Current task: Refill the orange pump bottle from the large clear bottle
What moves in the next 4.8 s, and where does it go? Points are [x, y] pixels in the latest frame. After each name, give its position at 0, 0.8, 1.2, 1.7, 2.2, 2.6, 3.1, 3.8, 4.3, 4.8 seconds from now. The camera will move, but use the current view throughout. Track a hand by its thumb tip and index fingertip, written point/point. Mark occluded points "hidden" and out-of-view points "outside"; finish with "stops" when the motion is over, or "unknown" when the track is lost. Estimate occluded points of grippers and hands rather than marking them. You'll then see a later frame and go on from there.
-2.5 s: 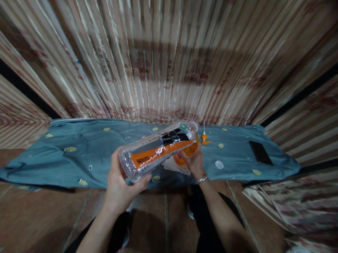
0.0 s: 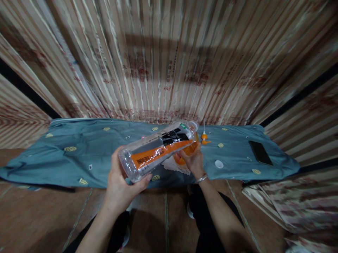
left hand: [148, 171]/[129, 148] [148, 171]/[129, 148] [149, 171]/[130, 148] [150, 172]/[129, 148] [151, 172]/[128, 148] stops

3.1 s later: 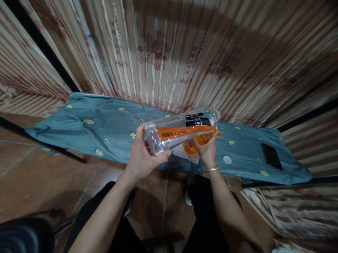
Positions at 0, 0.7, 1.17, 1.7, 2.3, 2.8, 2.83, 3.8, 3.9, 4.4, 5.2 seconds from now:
left hand: [174, 150]/[153, 126] [173, 150]/[154, 126] [171, 149]/[153, 126] [172, 149]/[152, 126] [170, 149]/[150, 127] [169, 148]/[151, 126] [169, 148]/[151, 126] [169, 146]/[150, 125] stops

